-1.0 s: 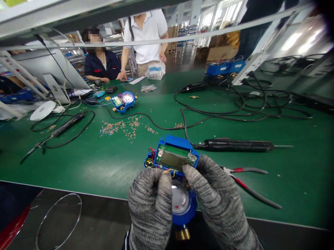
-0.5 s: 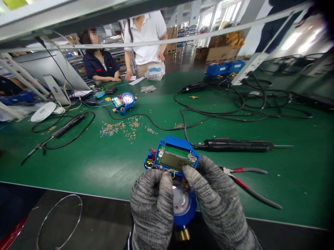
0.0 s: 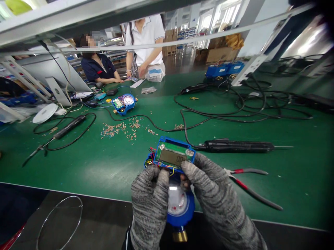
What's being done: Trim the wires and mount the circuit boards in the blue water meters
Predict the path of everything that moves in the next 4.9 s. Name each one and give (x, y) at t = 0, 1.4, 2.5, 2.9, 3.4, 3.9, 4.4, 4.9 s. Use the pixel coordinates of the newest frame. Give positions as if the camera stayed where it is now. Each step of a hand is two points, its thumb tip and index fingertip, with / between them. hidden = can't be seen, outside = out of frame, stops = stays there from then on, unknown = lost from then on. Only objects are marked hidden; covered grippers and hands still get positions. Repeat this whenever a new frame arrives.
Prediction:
left hand: (167, 169)/(168, 174) (164, 179)/(166, 177) (162, 173)/(162, 173) (163, 173)/(163, 174) (164, 173)/(165, 177) (166, 169)/(167, 176) (169, 179)/(169, 177) (163, 175)/(165, 177)
right hand: (183, 162)/(178, 164) (183, 160)/(183, 167) (182, 162)/(180, 165) (183, 163)/(181, 165) (180, 166)/(179, 163) (182, 161)/(177, 156) (182, 161)/(180, 163) (179, 164)/(177, 164)

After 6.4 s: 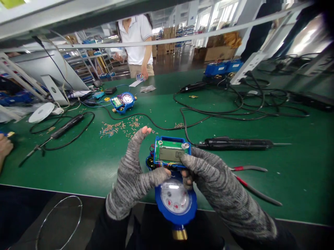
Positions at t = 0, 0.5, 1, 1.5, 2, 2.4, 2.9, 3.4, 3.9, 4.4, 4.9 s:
left hand: (169, 171)/(149, 133) (167, 171)/(160, 136) (174, 168)/(163, 134) (176, 171)/(167, 138) (175, 168)/(166, 131) (175, 167)/(165, 131) (177, 165)/(168, 139) (177, 167)/(166, 141) (175, 170)/(162, 140) (167, 160)/(162, 142) (171, 163)/(164, 139)
right hand: (181, 156)/(173, 154) (180, 157)/(170, 152) (178, 152)/(170, 151) (179, 152)/(174, 157) (177, 149)/(175, 153) (177, 147)/(177, 156) (182, 144)/(185, 167) (189, 159)/(188, 133) (167, 170)/(170, 140) (155, 175)/(172, 135) (160, 170)/(169, 137)

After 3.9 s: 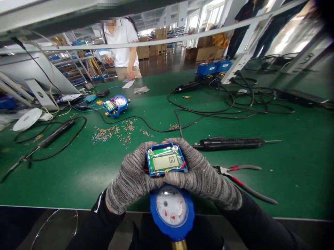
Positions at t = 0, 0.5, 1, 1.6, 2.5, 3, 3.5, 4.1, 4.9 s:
blue water meter body with round dial: (171, 203) (170, 206) (168, 205) (166, 202) (152, 194) (125, 190) (128, 216) (156, 207) (155, 211)
LCD circuit board in blue tray: (166, 160) (164, 161) (166, 161) (169, 162) (168, 163) hidden hidden (163, 163) (155, 167)
left hand: (171, 178)/(156, 146) (162, 167)/(156, 148) (166, 171)/(158, 145) (150, 173)/(149, 149) (142, 166)/(145, 160) (129, 199)/(141, 178) (127, 186)/(134, 186) (135, 171)/(141, 175) (137, 164)/(142, 171)
right hand: (162, 181)/(164, 146) (150, 186)/(165, 141) (155, 180)/(163, 143) (157, 176)/(166, 143) (164, 178)/(163, 147) unknown

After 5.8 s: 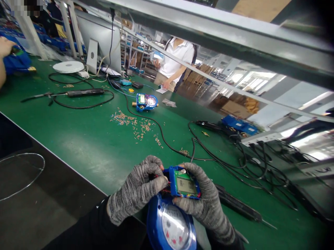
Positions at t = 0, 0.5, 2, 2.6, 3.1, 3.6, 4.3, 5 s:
blue water meter body with round dial: (171, 219) (170, 221) (171, 223) (172, 225) (172, 226) (170, 224) (170, 226) (165, 221)
left hand: (168, 181)/(164, 186) (163, 178)/(161, 175) (168, 193)/(168, 177) (170, 197)/(166, 193) (169, 197)/(169, 185) (167, 186)/(167, 188) (161, 200)/(168, 196) (164, 193)/(159, 193)
right hand: (175, 202)/(185, 168) (171, 198)/(184, 169) (175, 195)/(184, 167) (175, 196)/(184, 168) (174, 195)/(183, 167) (173, 193)/(182, 167) (174, 191)/(183, 167) (171, 190)/(182, 165)

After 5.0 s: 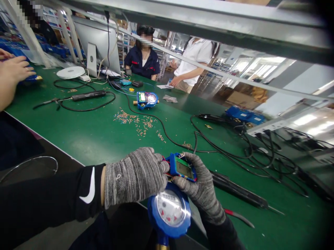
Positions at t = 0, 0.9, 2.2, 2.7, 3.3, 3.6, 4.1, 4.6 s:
blue water meter body with round dial: (169, 204) (171, 205) (168, 206) (173, 210) (174, 206) (175, 204) (175, 204) (169, 202)
left hand: (166, 180)/(161, 181) (169, 183)/(168, 183) (171, 176)/(173, 171) (175, 205)/(179, 188) (169, 183)/(171, 175) (169, 184)/(175, 181) (171, 193)/(176, 187) (168, 176)/(171, 179)

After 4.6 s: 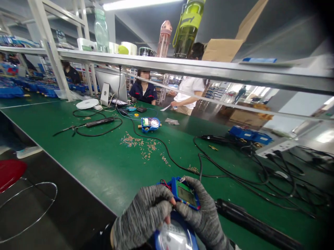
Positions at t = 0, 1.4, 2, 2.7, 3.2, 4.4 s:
blue water meter body with round dial: (174, 231) (174, 236) (175, 239) (178, 242) (177, 240) (176, 239)
LCD circuit board in blue tray: (185, 194) (185, 193) (185, 195) (188, 201) stops
left hand: (172, 201)/(175, 204) (171, 197)/(173, 194) (173, 205)/(177, 198) (173, 204)/(178, 200) (172, 199)/(167, 173) (167, 198)/(169, 192)
right hand: (175, 200)/(184, 179) (174, 200)/(182, 179) (175, 205)/(183, 180) (178, 210)/(187, 187) stops

